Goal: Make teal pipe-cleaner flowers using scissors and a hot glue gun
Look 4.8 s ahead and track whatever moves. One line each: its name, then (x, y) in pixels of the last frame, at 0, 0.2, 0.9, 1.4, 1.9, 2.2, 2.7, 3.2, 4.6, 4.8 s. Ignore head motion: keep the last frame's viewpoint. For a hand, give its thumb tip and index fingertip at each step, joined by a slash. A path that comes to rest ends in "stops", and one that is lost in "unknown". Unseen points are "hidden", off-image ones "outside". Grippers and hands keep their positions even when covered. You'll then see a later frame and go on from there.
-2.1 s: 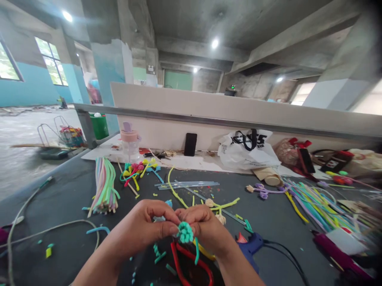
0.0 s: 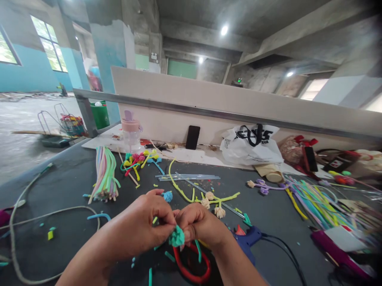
teal pipe-cleaner flower: (177, 237) (177, 234) (183, 190) (184, 188) (181, 192) (180, 194) (188, 195) (187, 201) (188, 216) (189, 218)
left hand: (172, 226)/(171, 239) (174, 222)/(173, 236) (188, 196)/(184, 193) (182, 195)/(183, 195) (174, 194)/(175, 196) (173, 195)/(173, 200) (172, 197)/(176, 197) (175, 204)/(181, 210) (182, 212)/(180, 219) (183, 217)/(180, 226)
right hand: (183, 236)/(181, 246) (183, 236)/(182, 246) (182, 198)/(183, 201) (185, 193)/(180, 195) (181, 199)/(179, 203) (180, 201)/(178, 201) (189, 200)/(186, 204) (190, 205)/(187, 212) (193, 217)/(186, 224) (196, 221)/(188, 223)

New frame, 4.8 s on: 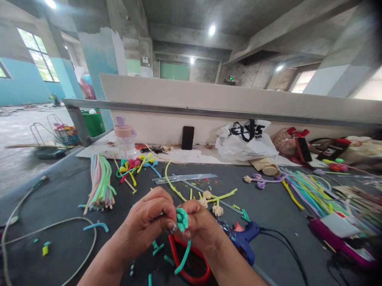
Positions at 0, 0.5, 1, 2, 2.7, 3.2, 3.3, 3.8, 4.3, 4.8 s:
teal pipe-cleaner flower: (181, 219) (180, 218) (176, 218) (177, 199) (174, 202) (171, 201) (172, 199) (190, 188) (173, 181) (137, 169)
left hand: (175, 219)/(173, 228) (170, 215)/(174, 221) (170, 215)/(172, 216) (179, 205)/(184, 192) (183, 211)/(181, 185) unknown
right hand: (188, 221)/(181, 225) (186, 219)/(180, 226) (182, 218)/(180, 226) (180, 204)/(178, 199) (178, 204)/(180, 206) (175, 206)/(178, 206) (176, 206)/(178, 204) (195, 194)/(187, 198) (180, 198)/(173, 208) (164, 214)/(164, 222)

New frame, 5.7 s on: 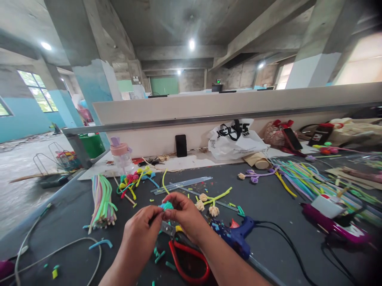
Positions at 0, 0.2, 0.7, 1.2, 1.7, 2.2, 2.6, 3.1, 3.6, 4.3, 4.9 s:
teal pipe-cleaner flower: (168, 207) (169, 205) (166, 209) (163, 212) (163, 213) (160, 217) (162, 214) (156, 209) stops
left hand: (162, 213)/(164, 215) (162, 213)/(164, 216) (164, 215)/(163, 208) (160, 215)/(160, 216) (161, 218)/(161, 220) (158, 218)/(159, 223) (161, 218)/(159, 225) (154, 214)/(153, 217) stops
right hand: (163, 215)/(165, 203) (162, 215)/(165, 202) (161, 218)/(160, 204) (161, 220)/(159, 207) (160, 219)/(160, 213) (160, 226)/(155, 210) (157, 226)/(156, 208) (164, 217)/(163, 212) (162, 215)/(163, 215) stops

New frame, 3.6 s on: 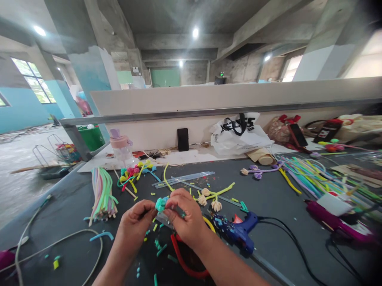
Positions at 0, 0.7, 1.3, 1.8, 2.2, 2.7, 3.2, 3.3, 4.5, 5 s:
teal pipe-cleaner flower: (161, 205) (161, 205) (160, 205) (162, 211) (155, 212) (166, 215) (168, 214) (169, 212) (143, 197) (131, 191)
left hand: (157, 210)/(157, 214) (155, 212)/(157, 216) (155, 211)/(157, 215) (157, 213)/(158, 220) (154, 217)/(154, 219) (159, 222)/(161, 218) (161, 218)/(161, 225) (162, 217)/(163, 221) (144, 201)/(141, 205) unknown
right hand: (165, 210)/(166, 211) (164, 211)/(165, 211) (164, 210)/(166, 209) (162, 213)/(165, 219) (172, 209)/(166, 191) (159, 228)/(163, 212) (159, 231)/(159, 209) (160, 227)/(160, 208) (180, 200)/(173, 181) (177, 194)/(176, 179)

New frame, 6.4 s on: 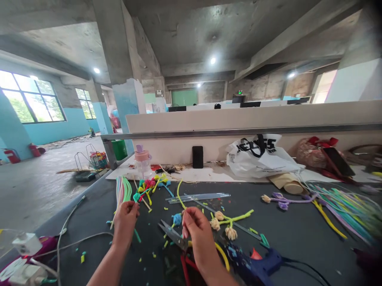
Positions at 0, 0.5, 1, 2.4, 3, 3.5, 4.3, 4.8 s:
teal pipe-cleaner flower: (139, 197) (138, 199) (138, 205) (136, 207) (136, 207) (136, 207) (140, 207) (183, 208)

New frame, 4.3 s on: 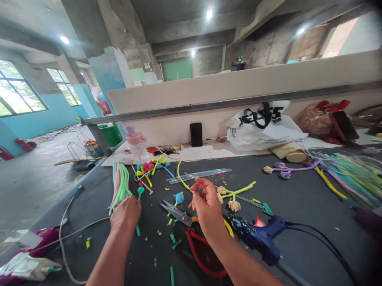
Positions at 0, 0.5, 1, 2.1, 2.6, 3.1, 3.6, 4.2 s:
teal pipe-cleaner flower: (141, 191) (185, 189) (185, 189) (191, 181) (174, 199) (162, 214) (145, 187) (163, 187)
blue hot glue gun: (264, 237) (264, 237) (264, 237) (264, 237) (264, 237) (264, 237) (269, 244) (275, 198)
left hand: (143, 200)/(140, 207) (184, 207)/(181, 212) (170, 199)/(171, 203) (166, 276)/(172, 279) (159, 243)/(162, 241) (171, 230)/(170, 230) (151, 200)/(150, 198) (164, 197)/(168, 197)
right hand: (194, 195)/(196, 183) (181, 198)/(178, 200) (184, 195)/(179, 203) (191, 189)/(186, 191) (173, 207)/(176, 215) (159, 226)/(168, 232) (291, 247)/(263, 228) (281, 217)/(271, 197)

